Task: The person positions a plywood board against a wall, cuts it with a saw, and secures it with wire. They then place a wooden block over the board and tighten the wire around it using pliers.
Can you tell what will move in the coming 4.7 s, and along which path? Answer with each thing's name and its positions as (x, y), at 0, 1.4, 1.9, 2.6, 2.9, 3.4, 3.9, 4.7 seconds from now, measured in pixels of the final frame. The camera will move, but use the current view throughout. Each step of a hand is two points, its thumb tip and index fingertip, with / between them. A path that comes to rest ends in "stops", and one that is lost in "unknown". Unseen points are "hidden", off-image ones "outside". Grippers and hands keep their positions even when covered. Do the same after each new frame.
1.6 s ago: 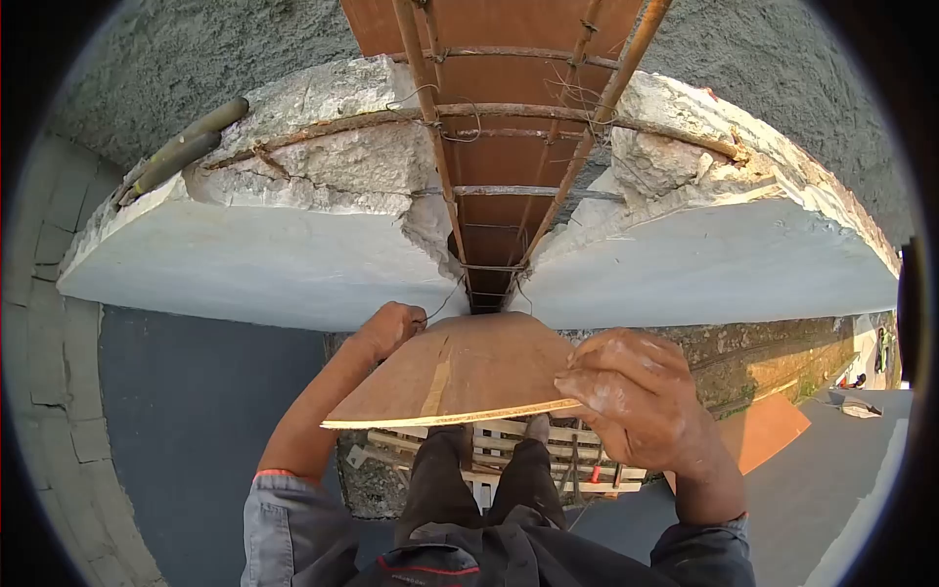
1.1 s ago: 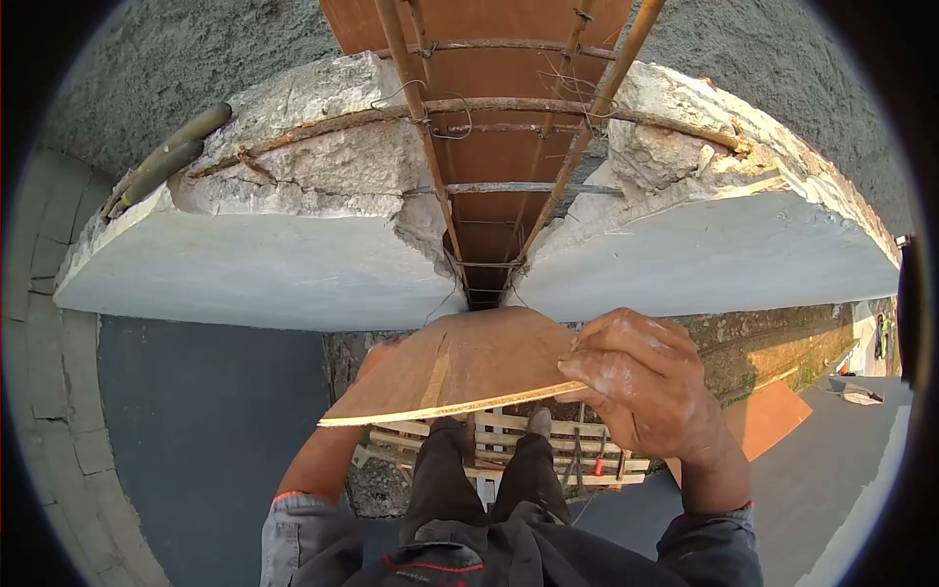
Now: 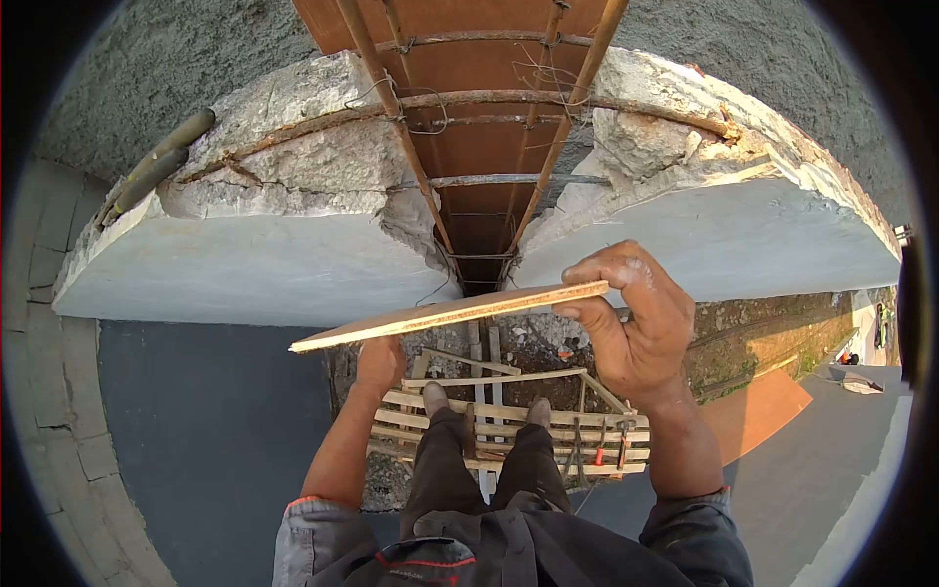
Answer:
long plywood board: (452, 310) (405, 280) (460, 265) (460, 265) (460, 265) (461, 261) (476, 275) (448, 251)
thin tie wire: (433, 293) (321, 329) (429, 326) (614, 317) (620, 328) (617, 323) (649, 321) (628, 311)
left hand: (396, 344)/(402, 333) (381, 318)/(385, 313) (444, 328)/(447, 328) (448, 313)/(452, 309) (446, 298)/(449, 297) (494, 301)/(469, 286) (522, 284)/(443, 276) (518, 277)/(436, 285)
right hand: (564, 299)/(577, 277) (372, 260)/(403, 236) (499, 340)/(514, 329) (531, 309)/(528, 313) (530, 322)/(529, 322) (525, 314)/(522, 318) (531, 318)/(527, 314) (535, 333)/(528, 327)

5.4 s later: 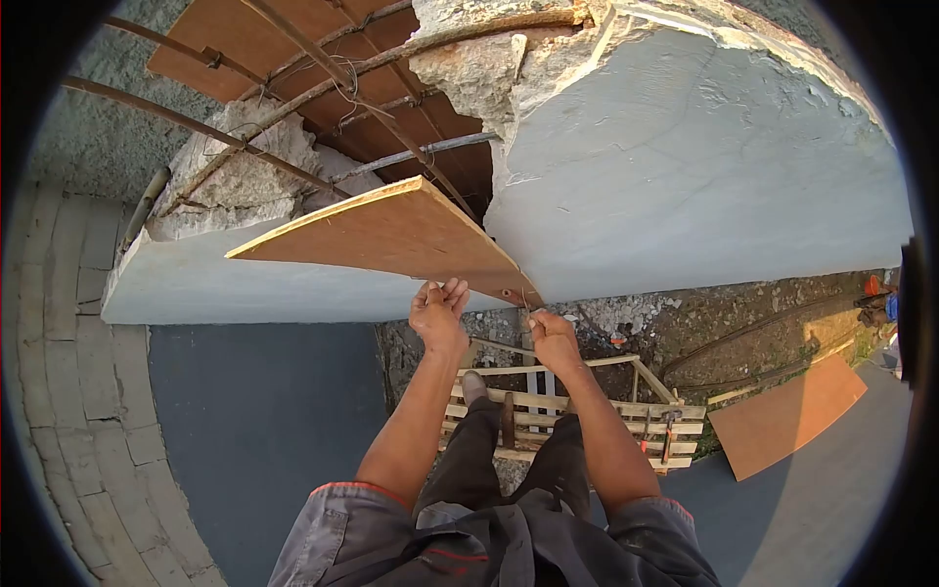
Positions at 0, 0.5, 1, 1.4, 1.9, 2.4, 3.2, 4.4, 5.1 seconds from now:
long plywood board: (411, 239) (411, 239) (411, 239) (411, 239) (411, 239) (411, 239) (411, 239) (411, 239) (364, 276)
thin tie wire: (524, 299) (428, 291) (458, 297) (444, 293) (450, 310) (422, 311) (393, 282) (428, 295) (433, 282)
left hand: (434, 283)/(437, 283) (432, 305)/(444, 305) (440, 296)/(449, 301) (439, 298)/(444, 301) (442, 302)/(452, 307) (422, 324)/(415, 337) (395, 269)/(385, 271) (424, 283)/(428, 285) (429, 288)/(434, 291)
right hand: (532, 322)/(528, 319) (496, 317)/(496, 322) (479, 300)/(485, 304) (467, 310)/(480, 301) (459, 326)/(463, 311) (431, 318)/(429, 309) (386, 291)/(400, 305) (400, 336)/(401, 323) (324, 280)/(269, 253)

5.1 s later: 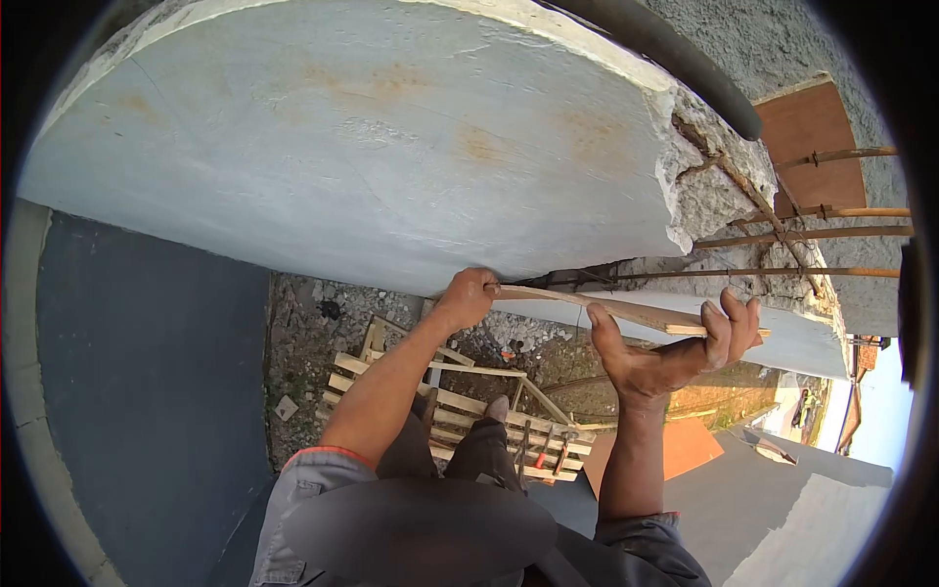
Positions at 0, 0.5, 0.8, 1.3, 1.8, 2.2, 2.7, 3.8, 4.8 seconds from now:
long plywood board: (624, 311) (626, 312) (640, 307) (653, 296) (586, 268) stops
thin tie wire: (496, 285) (503, 292) (502, 289) (496, 284) (564, 315) (537, 319) (543, 323) (531, 312) (523, 316)
left hand: (491, 289)/(490, 293) (495, 295)/(496, 296) (496, 294)/(498, 298) (498, 282)/(503, 289) (491, 283)/(497, 286) (511, 294)/(514, 305) (525, 302)/(527, 317) (527, 317)/(520, 314) (535, 317)/(527, 322)
right hand: (602, 303)/(709, 305) (599, 316)/(706, 315) (604, 307)/(711, 304) (641, 302)/(711, 291) (561, 321)/(555, 313) (547, 313)/(544, 319) (574, 321)/(576, 317) (536, 318)/(535, 319) (526, 327)/(521, 324)

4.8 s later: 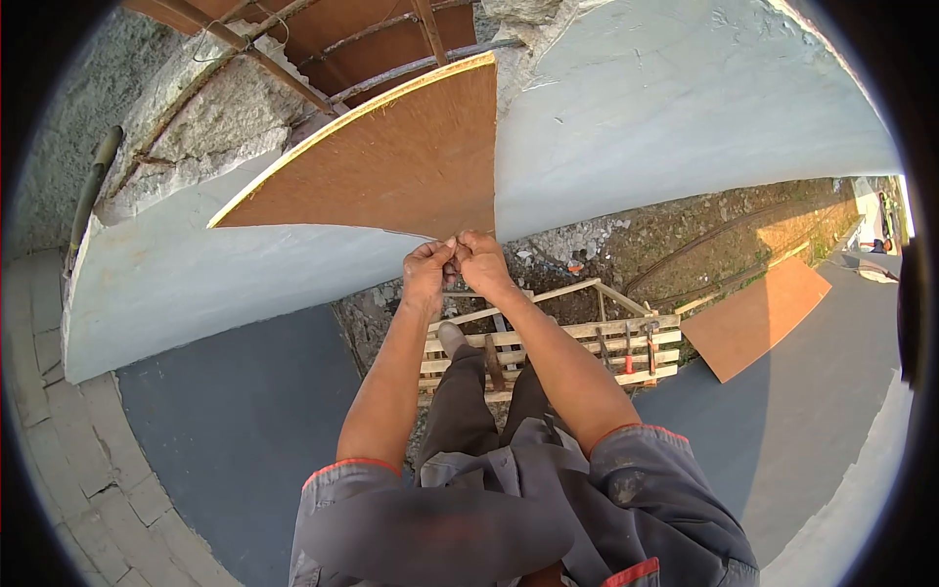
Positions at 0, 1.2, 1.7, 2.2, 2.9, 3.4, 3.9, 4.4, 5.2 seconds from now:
thin tie wire: (445, 242) (458, 241) (430, 229) (420, 236) (433, 244) (417, 239) stops
left hand: (450, 238)/(448, 247) (451, 240)/(451, 242) (442, 233)/(432, 238) (438, 239)/(432, 240) (435, 240)/(440, 238) (435, 242)/(430, 249) (431, 251)/(422, 257) (700, 499)/(708, 464) (435, 386)/(381, 316)
right hand: (458, 250)/(455, 250) (454, 247)/(452, 256) (482, 317)/(477, 316) (594, 362)/(593, 360) (584, 351)/(585, 348) (589, 336)/(588, 333) (600, 379)/(599, 378) (610, 388)/(610, 386) (563, 368)/(563, 363)

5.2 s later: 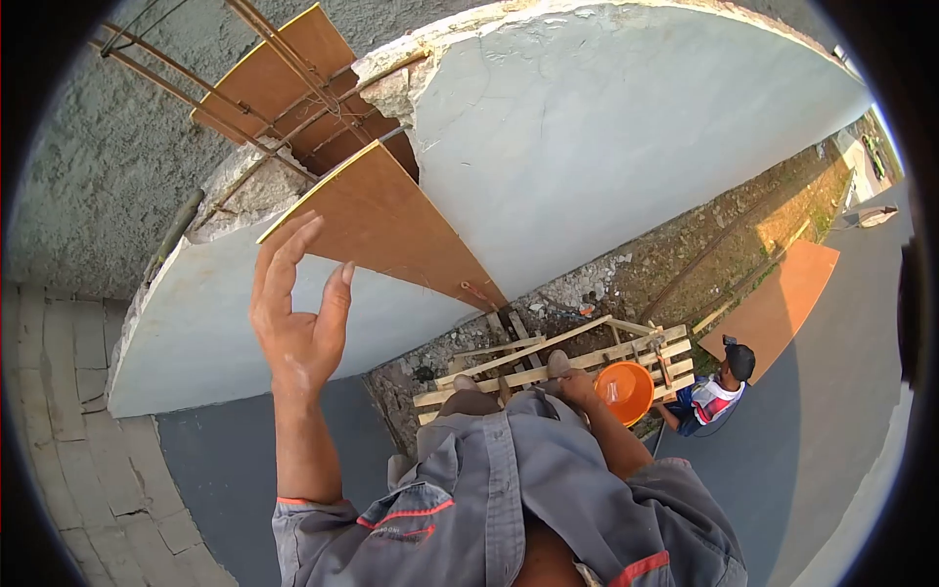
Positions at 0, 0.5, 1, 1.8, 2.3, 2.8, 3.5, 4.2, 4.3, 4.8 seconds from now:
long plywood board: (381, 223) (384, 229) (373, 259) (377, 274) (371, 283) (374, 287) (326, 282) (310, 274) (298, 273) (325, 251)
rusty hand saw with orange handle: hidden hidden hidden hidden hidden (577, 243) (577, 243) (601, 318) (602, 316) (565, 324)
left hand: (350, 267)/(321, 224) (330, 207)/(308, 189) (322, 201)/(315, 216) (323, 206)/(312, 216) (327, 211)/(315, 221) (325, 206)/(315, 214) (370, 276)/(382, 274) (368, 276)/(372, 270) (369, 277)/(373, 271) (382, 278)/(384, 269)
right hand: (559, 381)/(560, 379) (525, 295)/(525, 295) (460, 240)/(455, 247) (462, 240)/(459, 246) (457, 236)/(458, 242) (461, 239)/(460, 243) (570, 281)/(575, 265) (635, 321)/(635, 315) (634, 320)/(634, 313) (599, 341)/(598, 328)

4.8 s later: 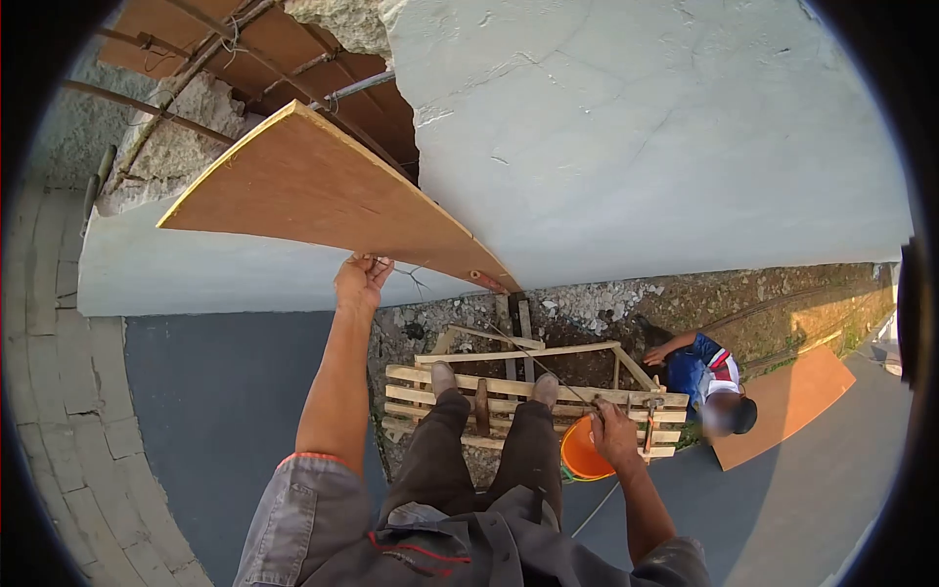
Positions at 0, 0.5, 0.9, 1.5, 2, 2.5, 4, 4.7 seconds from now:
long plywood board: (323, 195) (400, 188) (432, 152) (441, 126) (432, 121) (433, 116) (427, 136) (434, 122)
rusty hand saw with orange handle: (565, 387) (522, 399) (456, 352) (471, 265) (468, 254) (465, 250) (454, 258) (454, 260)
left hand: (368, 257)/(372, 246) (378, 252)/(377, 249) (386, 254)/(387, 247) (405, 259)/(395, 244) (404, 255)/(396, 246) (401, 256)/(398, 249) (398, 252)/(389, 248) (381, 258)/(379, 257)
right hand: (594, 419)/(600, 403) (571, 462)/(569, 437) (546, 413)/(521, 389) (547, 301)/(509, 287) (546, 285)/(510, 275) (545, 272)/(507, 265) (533, 303)/(503, 292) (542, 307)/(508, 287)

